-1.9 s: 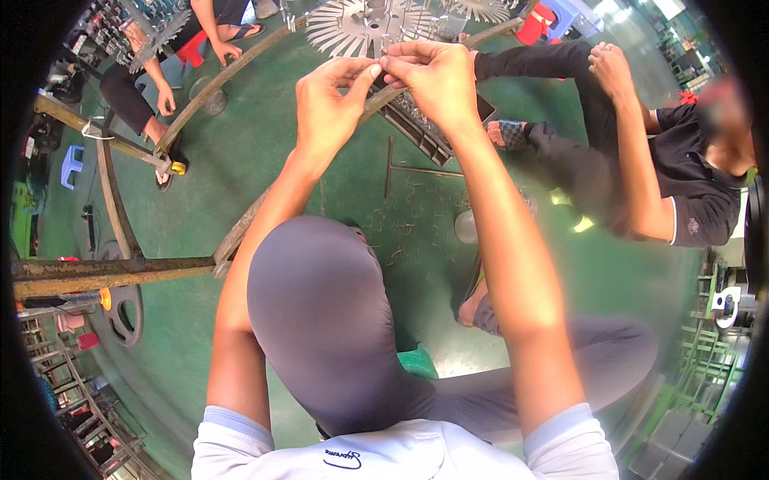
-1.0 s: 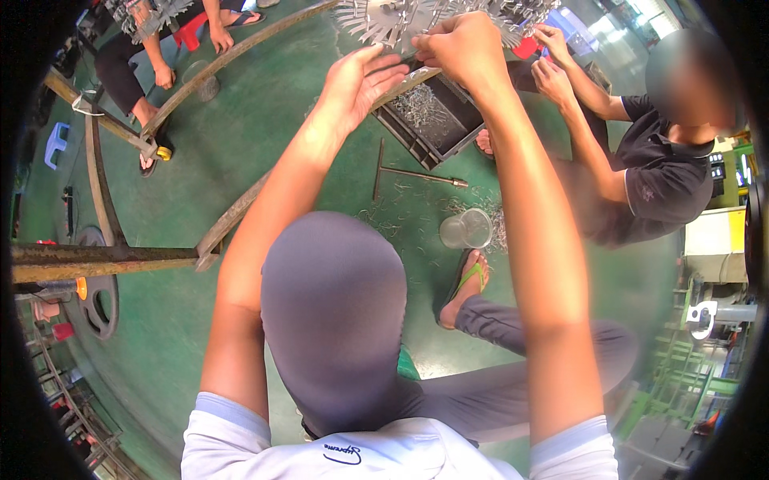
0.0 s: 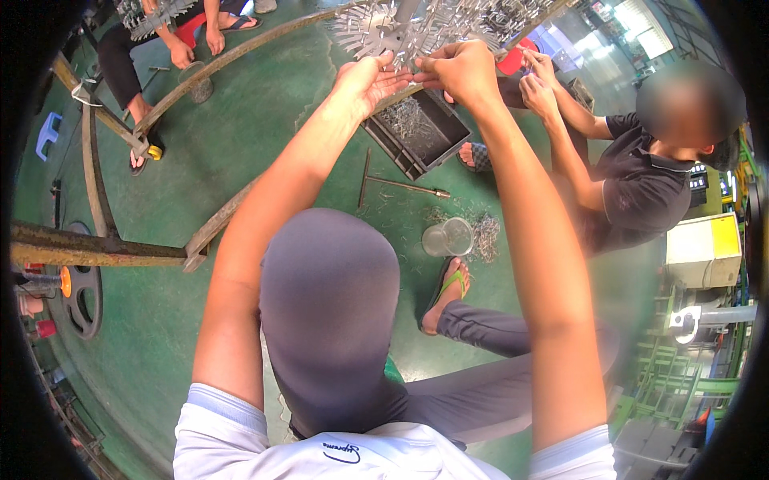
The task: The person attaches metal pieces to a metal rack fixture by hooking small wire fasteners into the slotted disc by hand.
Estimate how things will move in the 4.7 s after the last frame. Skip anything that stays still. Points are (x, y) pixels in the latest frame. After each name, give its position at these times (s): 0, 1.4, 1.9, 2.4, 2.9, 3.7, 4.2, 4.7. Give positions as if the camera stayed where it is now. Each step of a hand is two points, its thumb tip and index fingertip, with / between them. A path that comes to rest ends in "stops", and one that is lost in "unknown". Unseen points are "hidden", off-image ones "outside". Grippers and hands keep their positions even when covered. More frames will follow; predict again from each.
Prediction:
metal rack with slotted disc: (387, 26) (391, 42) (393, 46) (403, 47) stops
left hand: (387, 54)/(394, 61) (376, 60)/(398, 72) (376, 64)/(390, 71) (381, 73)/(403, 77) (384, 75)/(404, 80) stops
right hand: (419, 59)/(424, 65) (422, 68)/(425, 73) (424, 74)/(437, 75) (392, 76)/(400, 68) (403, 78)/(410, 75) (429, 56)/(427, 59) (434, 56)/(436, 58) (438, 59)/(436, 63)

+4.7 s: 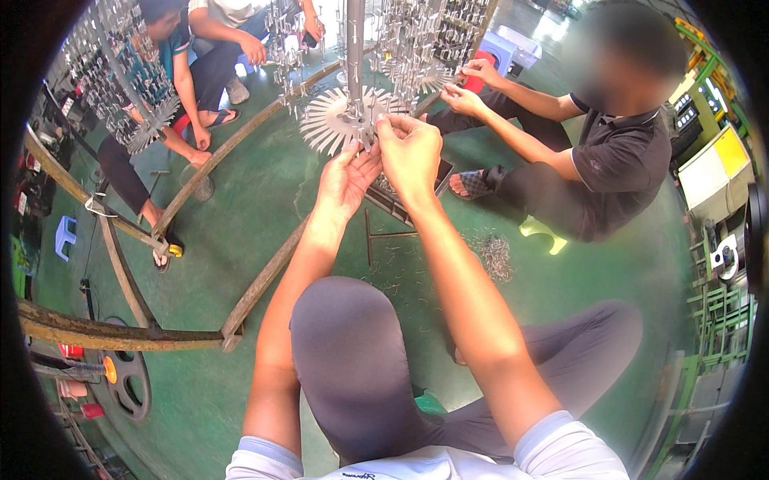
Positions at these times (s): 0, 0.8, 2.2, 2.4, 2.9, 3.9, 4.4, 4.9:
left hand: (351, 142)/(365, 140) (345, 150)/(365, 154) (356, 130)/(346, 127) (351, 119)/(344, 123) (348, 149)/(342, 145) (340, 154)/(338, 149) (334, 152)/(331, 144) (340, 163)/(336, 154)
right hand: (383, 118)/(385, 121) (354, 138)/(365, 130) (382, 181)/(386, 179) (401, 205)/(405, 205) (404, 314)/(411, 310) (352, 179)/(354, 163) (352, 156)/(350, 147) (348, 149)/(349, 145)

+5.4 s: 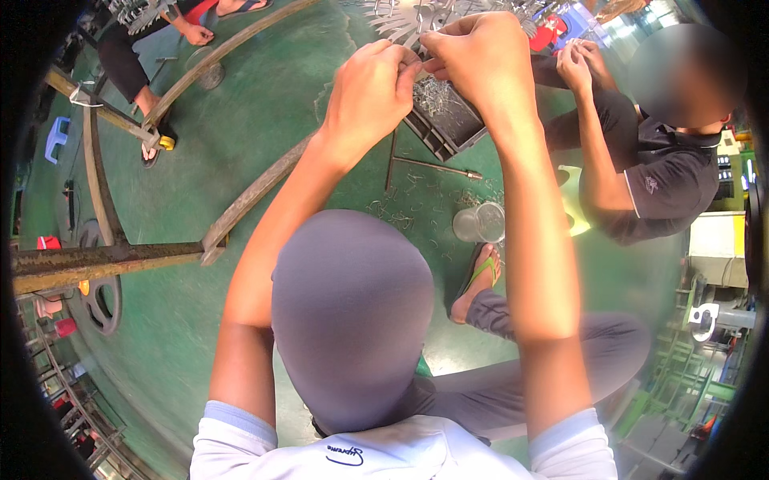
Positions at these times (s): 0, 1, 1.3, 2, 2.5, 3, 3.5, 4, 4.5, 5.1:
small wire hook: (422, 50) (454, 49) (449, 46) hidden hidden hidden hidden hidden hidden hidden
small wire hook: hidden hidden hidden hidden hidden hidden hidden (419, 118) (414, 94) (420, 88)
left hand: (417, 66)/(410, 59) (419, 34)/(428, 43) (419, 35)/(428, 45) (440, 47)/(434, 40) (422, 45)/(409, 41) (428, 52)/(414, 44) (427, 48)/(411, 39) (410, 64)/(397, 55) (413, 67)/(404, 56) (408, 106)/(412, 92)
right hand: (426, 35)/(435, 43) (464, 41)/(463, 48) (460, 39)/(457, 45) (425, 64)/(436, 74) (433, 172)/(433, 179) (405, 230)/(406, 227) (392, 233)/(400, 230) (419, 140)/(422, 132) (410, 111)/(424, 90) (425, 98)/(425, 89)

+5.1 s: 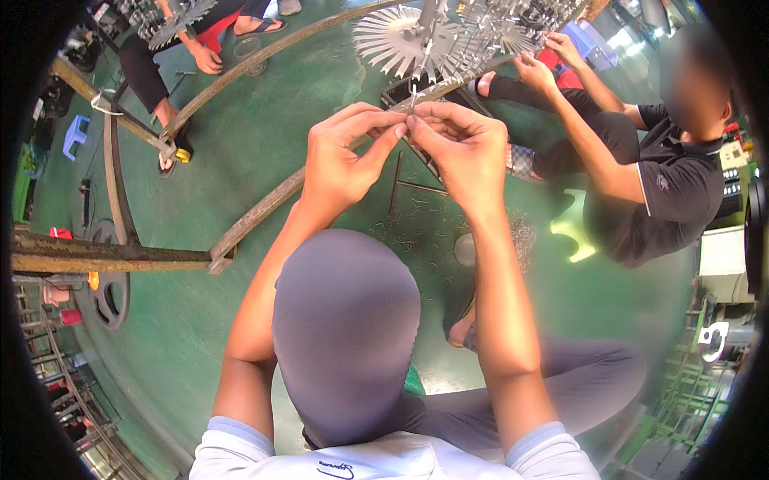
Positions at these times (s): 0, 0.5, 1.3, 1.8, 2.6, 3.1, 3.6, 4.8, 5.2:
metal rack with slotted disc: (415, 42) (415, 42) (422, 24) (431, 34) (439, 52) (433, 48) (428, 42) stops
small wire hook: (410, 113) (413, 103) (436, 66) (446, 68) (463, 89) (460, 84) hidden hidden hidden
left hand: (398, 131)/(402, 117) (408, 128)/(408, 117) (401, 56)/(413, 63) (416, 59)/(426, 71) (436, 77)/(448, 84) (432, 78)/(444, 86) (427, 77)/(441, 84) (413, 84)/(427, 89) (398, 89)/(414, 100)
right hand: (413, 123)/(415, 114) (420, 95)/(429, 101) (441, 65)/(448, 71) (451, 66)/(457, 74) (469, 83)/(476, 95) (466, 80)/(472, 92) (441, 78)/(444, 80) (424, 79)/(433, 79) (427, 85)/(437, 93)

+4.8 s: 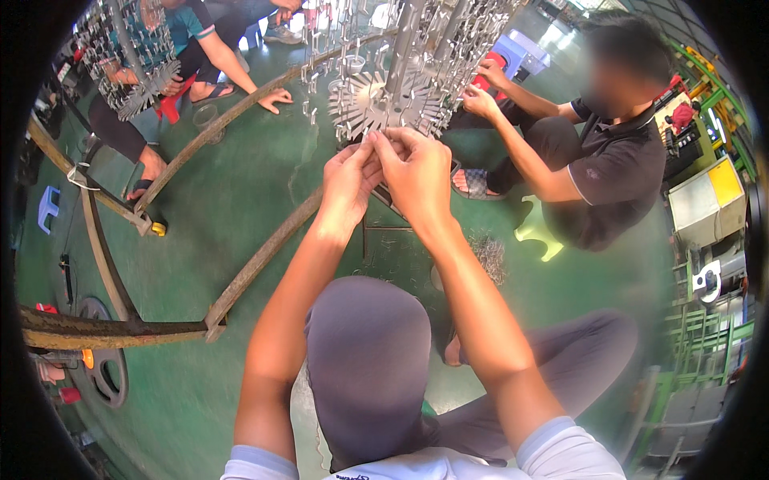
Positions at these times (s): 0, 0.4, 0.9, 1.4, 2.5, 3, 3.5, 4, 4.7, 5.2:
small wire hook: hidden hidden hidden hidden hidden (376, 172) (364, 162) (359, 159) (371, 146) (397, 153)
left hand: (367, 139)/(380, 140) (356, 147)/(370, 154) (355, 158)/(351, 148) (351, 128)/(348, 114) (315, 114)/(314, 105) (350, 146)/(349, 134) (356, 154)/(355, 141) (353, 173)/(354, 164) (342, 149)/(350, 150) (362, 135)/(374, 148)
right hand: (379, 136)/(385, 134) (381, 141)/(391, 146) (356, 160)/(369, 165) (356, 157)/(369, 155) (435, 296)/(445, 293) (374, 188)/(381, 175) (370, 177)/(374, 163) (368, 167)/(371, 153) (376, 148)/(385, 149) (404, 147)/(411, 149)

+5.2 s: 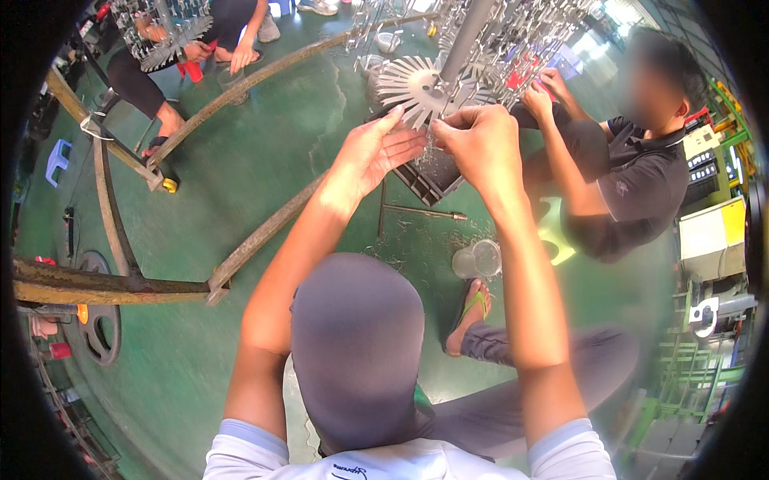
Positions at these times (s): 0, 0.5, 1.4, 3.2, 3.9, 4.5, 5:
left hand: (396, 108)/(406, 123) (409, 115)/(418, 126) (405, 119)/(413, 128) (414, 130)/(409, 129) (431, 125)/(425, 118) (415, 125)/(407, 121) (346, 129)/(335, 121)
right hand: (440, 125)/(446, 128) (454, 132)/(459, 134) (446, 129)/(454, 134) (422, 138)/(435, 138) (440, 163)/(428, 159) (432, 283)/(435, 277) (453, 195)/(464, 181)

